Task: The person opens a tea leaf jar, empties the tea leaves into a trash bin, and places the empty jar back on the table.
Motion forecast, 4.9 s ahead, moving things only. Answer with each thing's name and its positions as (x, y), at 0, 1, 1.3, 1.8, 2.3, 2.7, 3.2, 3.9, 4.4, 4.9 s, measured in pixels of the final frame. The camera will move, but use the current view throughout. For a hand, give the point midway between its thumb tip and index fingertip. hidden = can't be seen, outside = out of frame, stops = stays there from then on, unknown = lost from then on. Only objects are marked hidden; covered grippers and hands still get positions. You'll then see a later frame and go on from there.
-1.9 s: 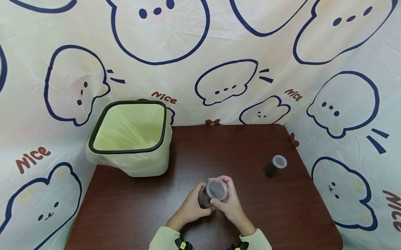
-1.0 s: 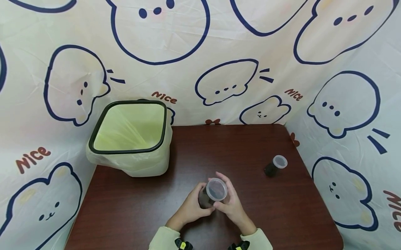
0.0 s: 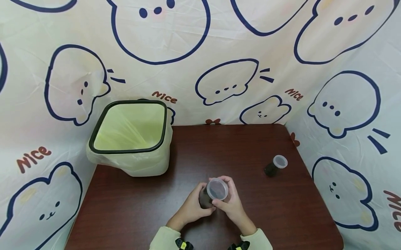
clear plastic tea jar: (208, 196) (209, 196) (208, 195) (207, 195) (208, 195) (208, 195) (209, 195) (208, 193) (203, 190) (199, 189)
translucent round jar lid: (217, 189) (219, 189) (218, 189) (217, 188) (217, 187) (218, 186) (220, 186) (229, 180) (234, 180) (236, 181)
left hand: (209, 197) (210, 197) (210, 197) (209, 197) (209, 197) (209, 197) (210, 197) (206, 196) (200, 194) (197, 192)
right hand: (212, 189) (214, 187) (212, 189) (212, 187) (213, 185) (213, 185) (215, 184) (225, 178) (230, 180) (232, 179)

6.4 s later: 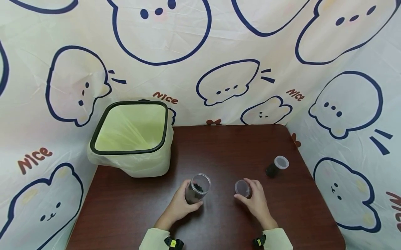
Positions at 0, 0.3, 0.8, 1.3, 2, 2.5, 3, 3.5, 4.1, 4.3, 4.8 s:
clear plastic tea jar: (197, 190) (198, 190) (198, 189) (197, 189) (197, 189) (193, 188) (181, 184) (164, 187) (149, 189) (147, 190) (142, 192)
translucent round jar lid: (243, 188) (242, 191) (242, 195) (241, 196) (241, 197) (241, 197) (241, 197) (241, 197) (241, 197) (241, 197) hidden
left hand: (196, 193) (196, 193) (196, 193) (195, 193) (195, 192) (192, 192) (181, 188) (164, 191) (150, 191) (148, 192) (144, 194)
right hand: (235, 187) (236, 189) (235, 193) (235, 195) (234, 196) (238, 186) (238, 175) (233, 169) (221, 158) (213, 151) (188, 145)

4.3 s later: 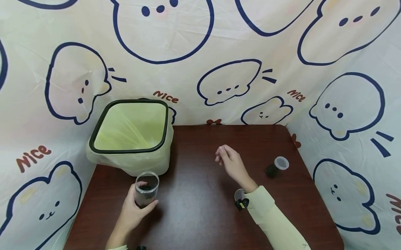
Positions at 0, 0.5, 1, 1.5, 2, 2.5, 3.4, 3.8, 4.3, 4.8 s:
clear plastic tea jar: (147, 190) (142, 192) (138, 192) (134, 191) (125, 187) (107, 179) (86, 152) (85, 145) (92, 135) (96, 132)
left hand: (147, 192) (144, 194) (141, 195) (134, 194) (124, 192) (106, 181) (82, 155) (79, 148) (81, 137) (85, 134)
right hand: (213, 151) (188, 144) (171, 139) (157, 142) stops

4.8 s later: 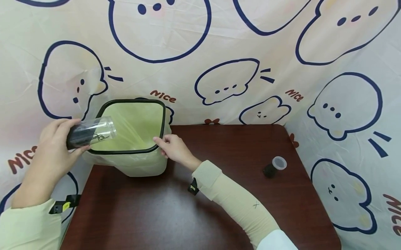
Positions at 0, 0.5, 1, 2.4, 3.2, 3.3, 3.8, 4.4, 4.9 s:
clear plastic tea jar: (91, 133) (93, 133) (96, 135) (97, 139) (97, 135) (96, 138) (96, 135) (106, 130) (109, 128)
left hand: (80, 134) (82, 133) (84, 135) (83, 137) (83, 134) (82, 136) (82, 134) (93, 122) (94, 126)

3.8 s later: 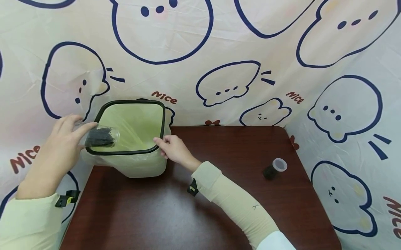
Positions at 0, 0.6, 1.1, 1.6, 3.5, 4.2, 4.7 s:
clear plastic tea jar: (98, 135) (108, 130) (111, 128) (98, 138) (96, 130) (90, 146) (80, 158)
left hand: (85, 134) (95, 123) (96, 127) (82, 134) (88, 136) (89, 151) (83, 157)

